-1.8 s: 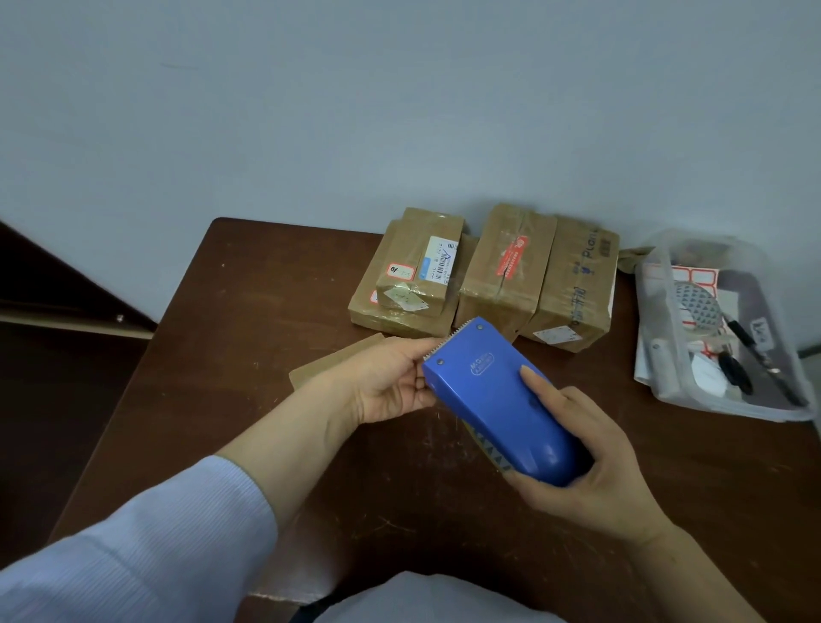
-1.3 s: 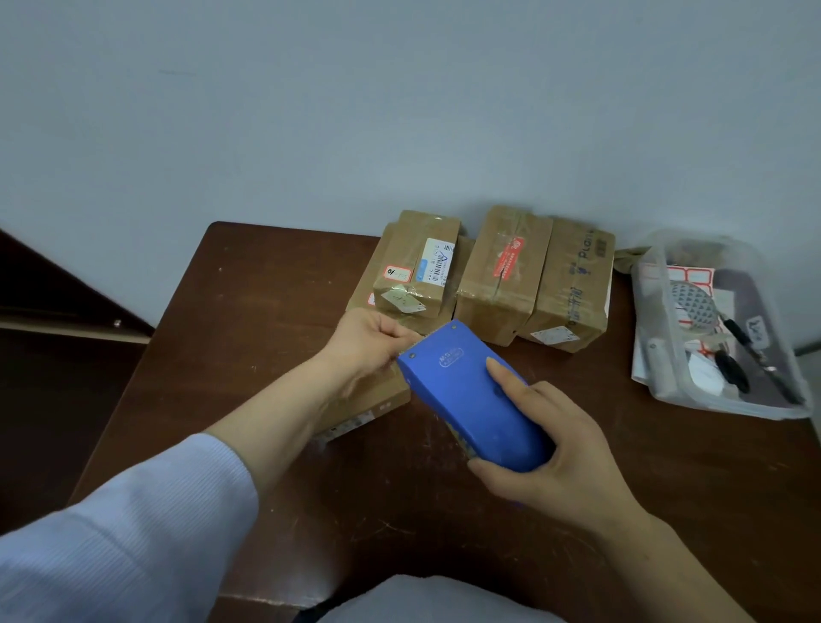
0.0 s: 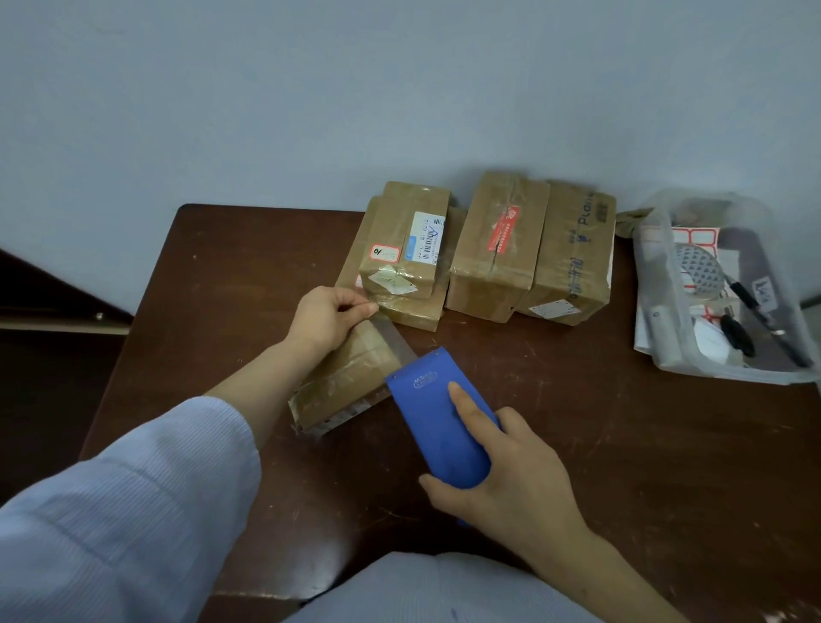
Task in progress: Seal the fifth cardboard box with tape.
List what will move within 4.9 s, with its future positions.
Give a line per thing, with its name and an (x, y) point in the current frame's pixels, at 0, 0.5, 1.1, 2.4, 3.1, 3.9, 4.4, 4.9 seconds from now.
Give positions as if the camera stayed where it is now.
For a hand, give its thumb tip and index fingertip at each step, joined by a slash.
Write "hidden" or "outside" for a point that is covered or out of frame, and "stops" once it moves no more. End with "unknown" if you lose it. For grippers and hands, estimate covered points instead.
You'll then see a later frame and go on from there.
blue tape dispenser: (444, 419) (443, 419) (462, 450) (469, 440) (479, 422) (502, 414) (492, 411) (483, 410)
cardboard box with barcode shipping label: (346, 379) (334, 380) (340, 381) (333, 384) (333, 380) (346, 385) (335, 394) (330, 404)
left hand: (372, 305)/(371, 306) (391, 329)/(379, 320) (387, 326)/(378, 306) (415, 360)/(373, 309) (420, 359)/(390, 343) (440, 402)/(433, 362) (429, 402)/(408, 393) (401, 415)/(408, 376)
right hand: (430, 499)/(456, 371) (428, 494)/(448, 369) (443, 522)/(459, 400) (434, 461)/(463, 376) (450, 435)/(479, 360) (475, 425)/(503, 355) (467, 423)/(494, 351) (458, 422)/(483, 351)

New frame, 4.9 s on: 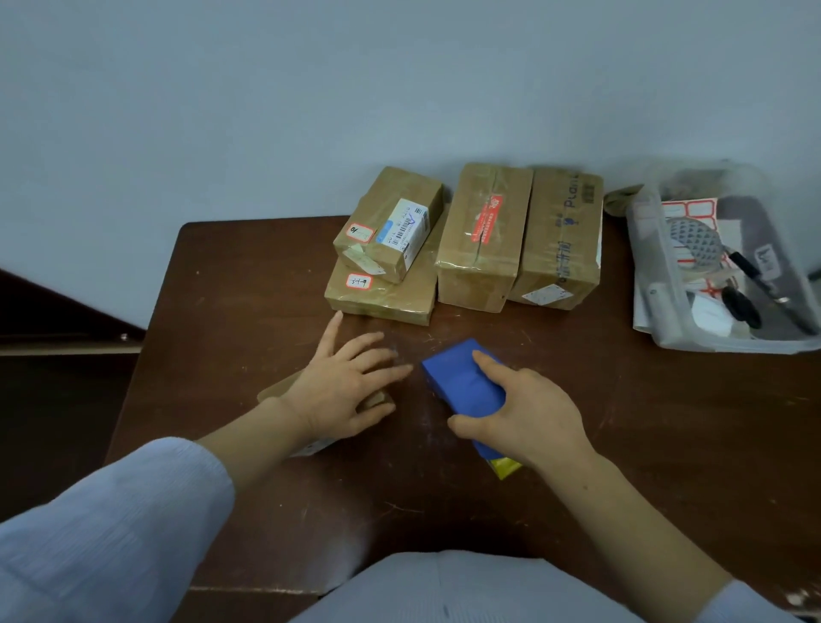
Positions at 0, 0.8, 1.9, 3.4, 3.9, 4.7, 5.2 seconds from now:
blue tape dispenser: (472, 398) (460, 401) (472, 390) (451, 418) (383, 452) (370, 450) (395, 436)
cardboard box with barcode shipping label: (323, 402) (331, 420) (341, 361) (329, 364) (329, 364) (324, 371) (297, 390)
left hand: (395, 409)/(401, 371) (391, 401)/(371, 341) (391, 341)/(352, 306) (397, 275)/(397, 273) (407, 301)/(407, 298) (410, 312)/(404, 300) (350, 398)/(370, 314)
right hand: (446, 412)/(471, 341) (434, 418)/(460, 342) (457, 407)/(478, 327) (419, 497)/(472, 362) (325, 504)/(423, 401) (311, 488)/(405, 397) (363, 481)/(414, 382)

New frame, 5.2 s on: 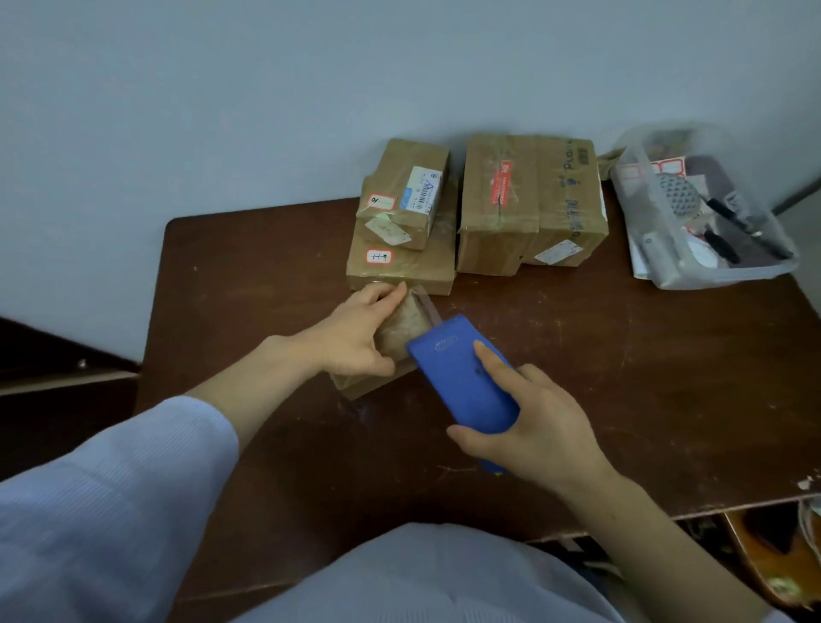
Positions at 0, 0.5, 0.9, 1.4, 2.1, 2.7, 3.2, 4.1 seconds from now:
blue tape dispenser: (468, 383) (477, 356) (524, 377) (495, 374) (498, 393) (531, 363) (535, 361) (530, 353)
cardboard box with barcode shipping label: (378, 344) (387, 355) (396, 355) (400, 347) (398, 345) (391, 339) (404, 335) (406, 340)
left hand: (401, 364)/(403, 283) (420, 364)/(388, 284) (421, 366)/(398, 281) (448, 327)/(385, 284) (448, 333)/(388, 294) (440, 359)/(392, 281) (439, 364)/(429, 339) (433, 318)/(414, 323)
right hand: (447, 430)/(475, 332) (484, 404)/(476, 310) (533, 430)/(523, 332) (488, 412)/(477, 324) (464, 417)/(476, 367) (503, 373)/(502, 310) (513, 370)/(513, 306) (510, 363)/(511, 301)

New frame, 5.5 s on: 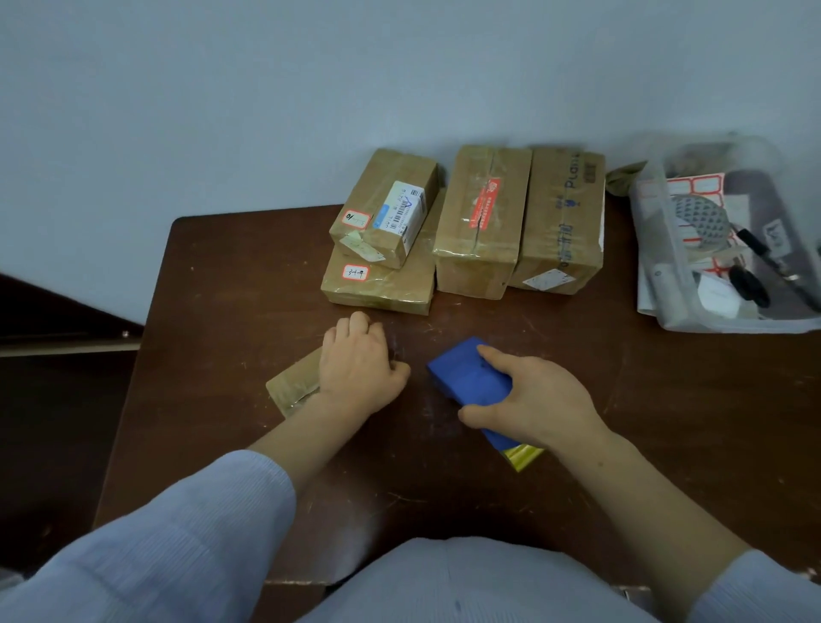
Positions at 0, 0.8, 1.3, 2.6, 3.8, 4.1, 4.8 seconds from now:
blue tape dispenser: (481, 396) (475, 385) (467, 387) (479, 354) (474, 367) (480, 365) (516, 364)
cardboard box with barcode shipping label: (325, 372) (326, 377) (340, 389) (377, 182) (397, 171) (409, 164) (409, 164)
small cardboard box with blue and white label: (385, 208) (385, 208) (385, 208) (385, 208) (385, 208) (385, 208) (397, 232)
flat cardboard box with small red-edged sticker: (381, 276) (381, 276) (381, 276) (381, 276) (381, 276) (381, 276) (406, 279)
left hand: (406, 355)/(379, 324) (407, 375)/(371, 302) (384, 417)/(356, 299) (348, 160)/(358, 189) (401, 243)/(380, 168) (331, 170)/(292, 172) (346, 186)/(396, 236)
right hand: (453, 405)/(475, 334) (452, 398)/(473, 325) (443, 399)/(466, 327) (458, 365)/(486, 295) (450, 377)/(479, 304) (456, 374)/(486, 302) (497, 375)/(530, 305)

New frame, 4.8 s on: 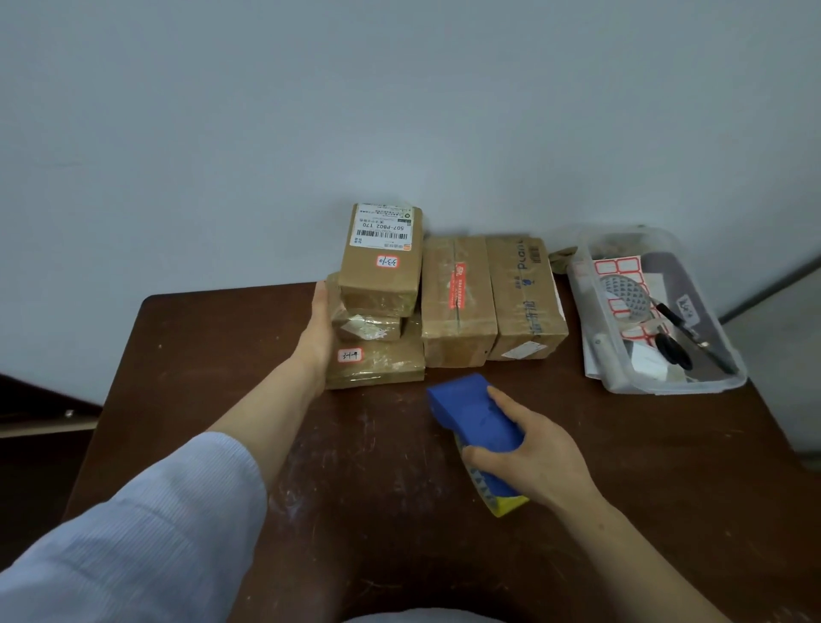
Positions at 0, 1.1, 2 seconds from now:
blue tape dispenser: (480, 435) (545, 444) (545, 444)
left hand: (321, 275)/(365, 315) (333, 324)/(346, 336) (332, 351)/(337, 347)
right hand: (463, 447)/(489, 378) (550, 341)/(564, 309) (529, 356)/(527, 308)

